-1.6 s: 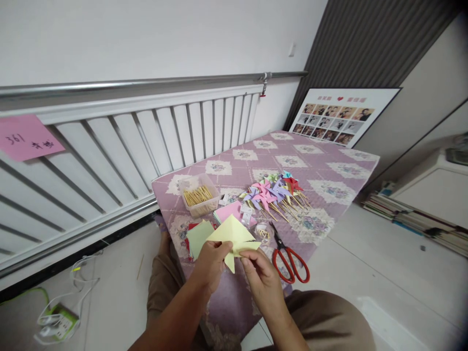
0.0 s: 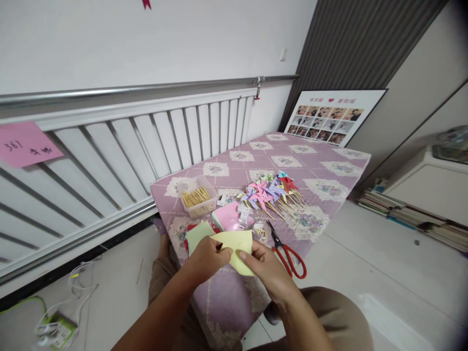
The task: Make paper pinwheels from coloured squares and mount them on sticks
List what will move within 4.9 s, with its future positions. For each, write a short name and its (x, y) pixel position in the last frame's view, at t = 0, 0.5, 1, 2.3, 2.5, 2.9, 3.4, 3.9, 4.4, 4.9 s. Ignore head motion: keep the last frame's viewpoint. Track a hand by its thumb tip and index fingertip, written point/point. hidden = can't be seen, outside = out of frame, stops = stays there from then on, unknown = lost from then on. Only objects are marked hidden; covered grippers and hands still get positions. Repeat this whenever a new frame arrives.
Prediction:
yellow paper pinwheel: (236, 248) (237, 251) (239, 245) (228, 232) (228, 231) (231, 234) (231, 235) (233, 236) (235, 244) (238, 250)
left hand: (228, 251)/(218, 258) (226, 252)/(224, 259) (226, 241)/(225, 237) (226, 229)/(227, 229) (226, 228)/(228, 228) (229, 233)/(232, 231) (231, 236)/(232, 240) (233, 239)/(233, 243) (227, 240)/(228, 248) (228, 247)/(227, 251)
right hand: (238, 249)/(233, 242) (232, 252)/(228, 245) (234, 247)/(232, 243) (242, 251)/(244, 247) (239, 257)/(235, 243) (237, 252)/(232, 246) (236, 243)/(238, 254) (235, 245)/(237, 255) (253, 240)/(254, 233) (233, 247)/(230, 247)

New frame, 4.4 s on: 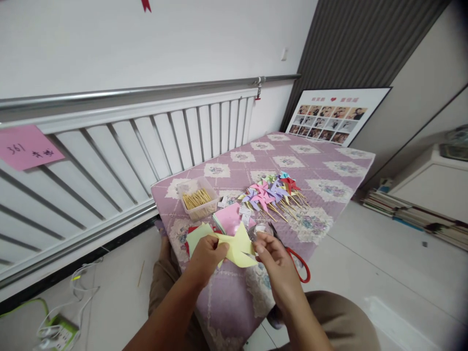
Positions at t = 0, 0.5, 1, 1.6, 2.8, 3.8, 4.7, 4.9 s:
yellow paper pinwheel: (236, 248) (239, 254) (238, 255) (255, 266) (267, 265) (257, 267) (258, 273) (258, 275)
left hand: (228, 244)/(229, 253) (229, 251)/(228, 256) (229, 252)/(223, 255) (254, 275)/(258, 270) (267, 259)/(266, 261) (258, 259)/(254, 260) (260, 266)/(255, 263) (260, 267)/(255, 262)
right hand: (255, 245)/(255, 237) (234, 251)/(231, 251) (233, 253)/(232, 253) (252, 266)/(248, 258) (279, 258)/(273, 254) (266, 254)/(263, 261) (267, 262)/(263, 265) (266, 261)/(263, 267)

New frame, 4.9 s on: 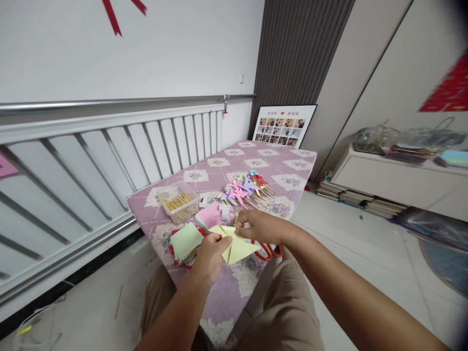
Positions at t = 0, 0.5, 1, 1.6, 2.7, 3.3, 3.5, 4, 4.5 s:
yellow paper pinwheel: (235, 244) (236, 246) (231, 243) (223, 245) (229, 246) (231, 246) (231, 245) (228, 252) (225, 253)
left hand: (236, 236)/(233, 235) (237, 239)/(234, 239) (231, 236)/(228, 236) (220, 240)/(219, 236) (230, 245)/(228, 244) (232, 246)/(229, 244) (231, 246)/(230, 245) (224, 254)/(226, 257) (221, 257)/(224, 262)
right hand: (240, 231)/(239, 237) (242, 235)/(242, 240) (240, 222)/(238, 223) (235, 262)/(226, 252) (235, 253)/(236, 262) (237, 251)/(239, 261) (236, 251)/(239, 263) (232, 251)/(228, 248) (222, 258)/(219, 254)

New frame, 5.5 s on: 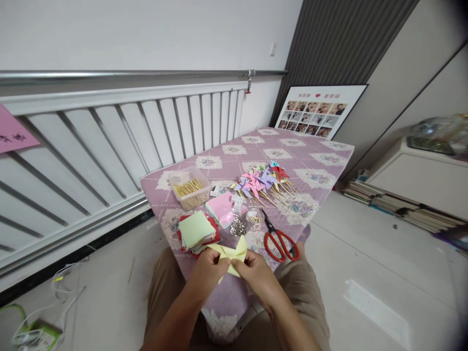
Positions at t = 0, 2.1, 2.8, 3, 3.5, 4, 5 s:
yellow paper pinwheel: (233, 255) (218, 261) (246, 249) (252, 250) (255, 248) (253, 249) (250, 249)
small metal pin: hidden (243, 225) (265, 258) (268, 259) hidden hidden hidden
left hand: (229, 259)/(228, 263) (217, 261)/(217, 261) (239, 249)/(240, 257) (245, 251)/(245, 259) (249, 256)/(250, 266) stops
right hand: (231, 261)/(226, 258) (245, 225)/(248, 229) (266, 257)/(265, 263) (271, 263)/(268, 264) (266, 262)/(261, 268) (263, 264)/(258, 266) (260, 262)/(260, 269)

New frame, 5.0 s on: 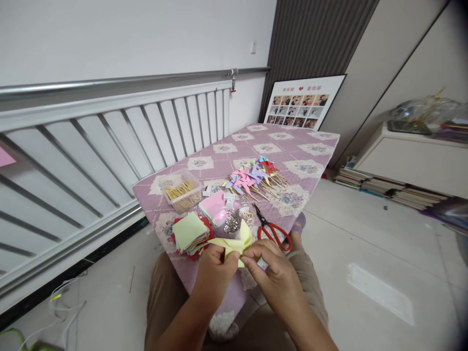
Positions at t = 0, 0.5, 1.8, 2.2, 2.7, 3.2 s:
yellow paper pinwheel: (237, 244) (236, 244) (237, 248) (235, 250) (237, 250) (240, 259)
left hand: (234, 252)/(238, 260) (235, 252)/(239, 259) (234, 255)/(236, 264) (234, 259)/(237, 267) (230, 256)/(235, 258) (225, 262)/(232, 260)
right hand: (246, 254)/(246, 262) (247, 255)/(244, 262) (242, 259)/(244, 268) (240, 258)/(242, 267) (238, 257)/(247, 246) (234, 263)/(231, 259)

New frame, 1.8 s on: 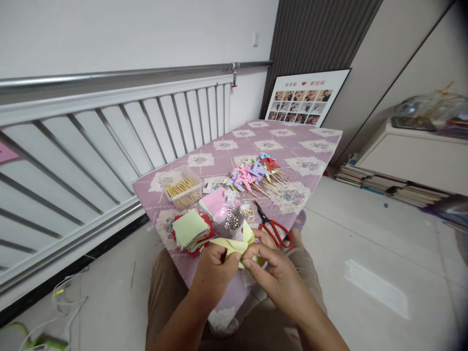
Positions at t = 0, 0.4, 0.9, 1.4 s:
yellow paper pinwheel: (238, 246) (237, 248) (239, 248) (241, 257)
left hand: (236, 253)/(237, 262) (236, 256)/(238, 265) (231, 254)/(236, 256) (226, 260)/(233, 258)
right hand: (244, 257)/(245, 266) (242, 256)/(244, 265) (239, 255)/(249, 244) (236, 261)/(233, 257)

